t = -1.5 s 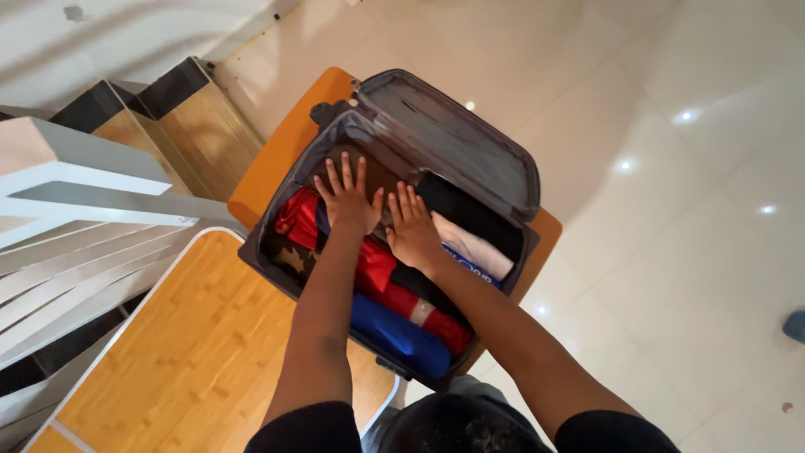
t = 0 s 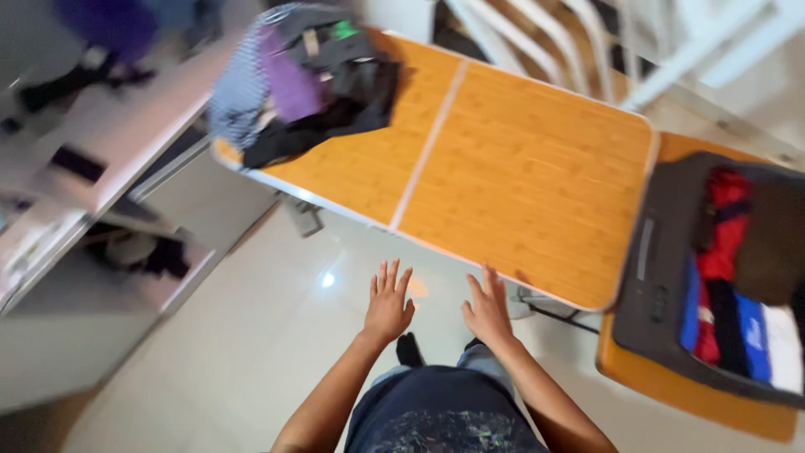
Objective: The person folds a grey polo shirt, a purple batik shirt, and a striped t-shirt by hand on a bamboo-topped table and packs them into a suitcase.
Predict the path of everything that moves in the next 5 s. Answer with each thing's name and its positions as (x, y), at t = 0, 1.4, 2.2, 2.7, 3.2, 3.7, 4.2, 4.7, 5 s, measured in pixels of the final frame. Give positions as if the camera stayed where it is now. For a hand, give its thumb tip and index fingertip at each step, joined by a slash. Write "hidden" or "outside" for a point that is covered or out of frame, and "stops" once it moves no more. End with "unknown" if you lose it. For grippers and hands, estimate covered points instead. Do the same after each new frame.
grey polo shirt: (327, 44) (285, 10) (315, 21) (407, 36) (428, 16) outside (507, 80) (482, 94) (467, 105)
left hand: (409, 302)/(407, 268) (248, 156)/(241, 134) (335, 38)/(357, 18) outside outside outside (468, 142)/(479, 117) (384, 167)/(387, 139) (351, 168)/(343, 146)
right hand: (466, 303)/(469, 276) (309, 44)/(320, 38) (325, 9)/outside (492, 113)/(528, 45) (519, 147)/(535, 128) (475, 117)/(487, 119) (532, 207)/(535, 214) (543, 222)/(546, 228) (508, 243)/(509, 243)

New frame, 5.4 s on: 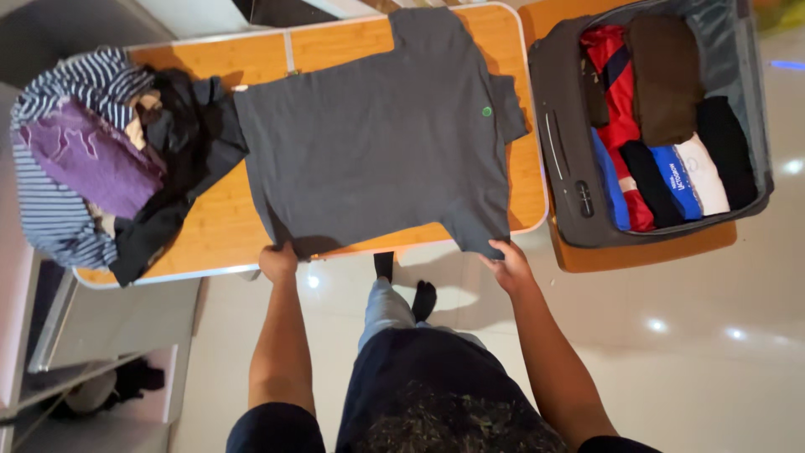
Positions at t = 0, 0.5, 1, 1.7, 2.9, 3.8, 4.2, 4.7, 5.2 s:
grey polo shirt: (377, 145) (380, 164) (382, 138) (391, 142) (395, 138) (397, 126) (397, 123) (394, 130) (395, 135)
left hand: (289, 238)/(279, 247) (272, 258)/(248, 251) (273, 154)/(271, 155) (284, 170)/(269, 165) (263, 194)/(248, 182) (367, 170)/(351, 142) (390, 175)/(383, 145) (314, 184)/(290, 163) (339, 167)/(315, 144)
right hand: (492, 245)/(489, 233) (510, 247)/(526, 226) (493, 123)/(488, 117) (496, 170)/(511, 167) (488, 183)/(515, 170) (454, 145)/(460, 123) (404, 169)/(405, 143) (420, 172)/(422, 147) (458, 163)/(463, 138)

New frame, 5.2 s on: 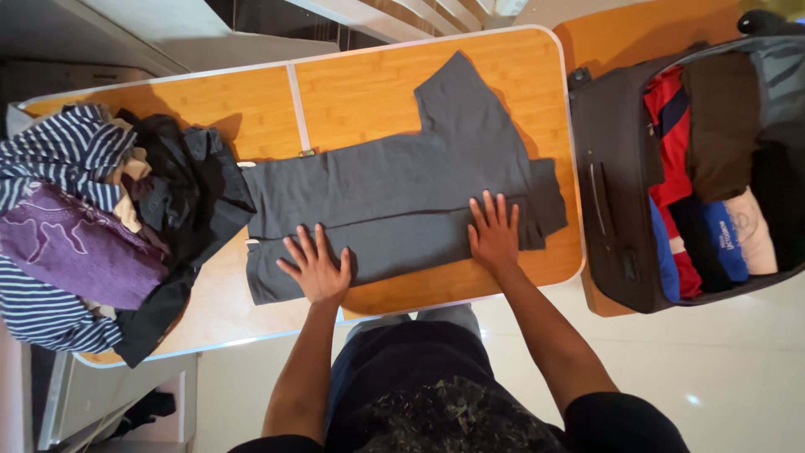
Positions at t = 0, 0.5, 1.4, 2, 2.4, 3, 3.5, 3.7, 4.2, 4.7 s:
grey polo shirt: (400, 204) (409, 223) (397, 228) (399, 267) (408, 274) (409, 269) (407, 264) (405, 261) (417, 258) (405, 251)
left hand: (344, 248)/(314, 226) (319, 276)/(295, 259) (262, 204)/(262, 191) (263, 285)/(258, 279) (284, 310)/(279, 299) (309, 284)/(294, 265) (356, 263)/(340, 237) (362, 263)/(342, 233) (424, 254)/(417, 222) (332, 270)/(311, 242)
right hand: (471, 225)/(474, 198) (485, 240)/(492, 216) (478, 139)/(475, 120) (508, 264)/(508, 253) (500, 302)/(495, 288) (480, 226)/(480, 219) (445, 241)/(444, 216) (445, 240)/(445, 214) (431, 243)/(432, 217) (430, 238)/(430, 212)

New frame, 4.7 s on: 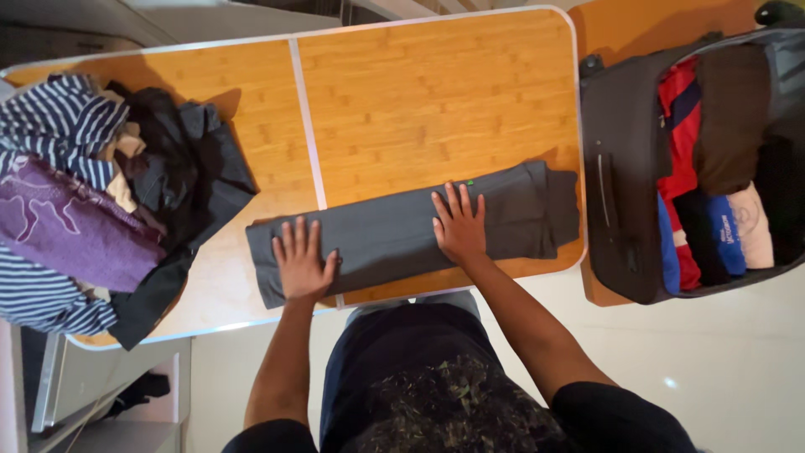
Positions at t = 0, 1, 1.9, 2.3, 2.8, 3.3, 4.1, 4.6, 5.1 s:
grey polo shirt: (409, 233) (424, 230) (417, 174) (419, 198) (451, 196) (430, 207) (436, 200) (437, 154) (425, 170)
left hand: (334, 249)/(313, 220) (292, 261)/(259, 250) (328, 291)/(295, 293) (342, 322)/(303, 305) (375, 327)/(362, 305) (328, 325)/(341, 313) (391, 252)/(402, 242) (436, 69)/(435, 32) (431, 157)/(432, 118)
right hand: (435, 220)/(435, 194) (498, 189)/(507, 160) (386, 272)/(376, 248) (403, 340)/(383, 304) (415, 322)/(438, 295) (395, 333)/(395, 314) (453, 291)/(463, 287) (505, 129)/(520, 114) (437, 145)/(447, 116)

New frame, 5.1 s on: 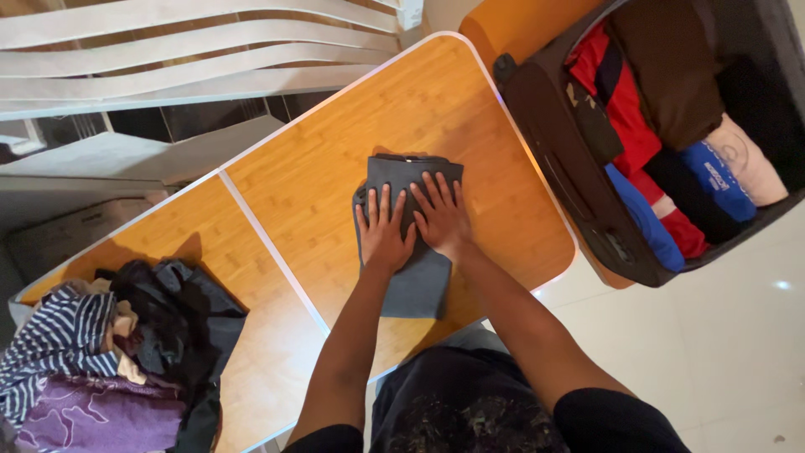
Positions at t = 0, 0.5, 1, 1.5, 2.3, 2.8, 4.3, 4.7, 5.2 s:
grey polo shirt: (413, 239) (411, 236) (416, 235) (419, 237) (418, 283) (411, 275) (410, 294) (408, 301) (408, 303)
left hand: (414, 225)/(402, 192) (394, 253)/(380, 225) (412, 300)/(396, 270) (409, 315)/(412, 297) (398, 300)/(395, 291) (381, 253)/(365, 255) (396, 318)/(394, 304) (397, 303)/(383, 272) (396, 309)/(387, 281)
right hand: (416, 213)/(415, 185) (422, 218)/(425, 188) (427, 276)/(429, 247) (444, 322)/(434, 299) (455, 292)/(455, 276) (435, 251)/(440, 235) (438, 310)/(430, 292) (428, 292)/(423, 266) (426, 304)/(431, 278)

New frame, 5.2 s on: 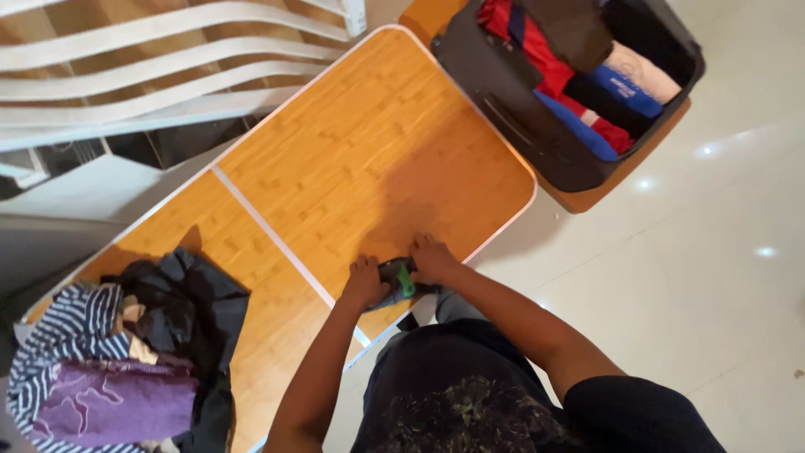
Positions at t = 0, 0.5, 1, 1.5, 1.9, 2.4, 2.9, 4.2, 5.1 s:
grey polo shirt: (398, 279) (418, 278) (540, 146) outside outside outside outside outside hidden
left hand: (387, 287)/(374, 265) (399, 287)/(396, 259) (508, 151)/(525, 124) outside outside outside outside (529, 73)/(521, 30) (373, 397)/(342, 391)
right hand: (413, 276)/(413, 251) (434, 280)/(431, 260) (539, 188)/(541, 167) (612, 3)/outside outside outside outside (592, 42)/outside (395, 330)/(377, 328)

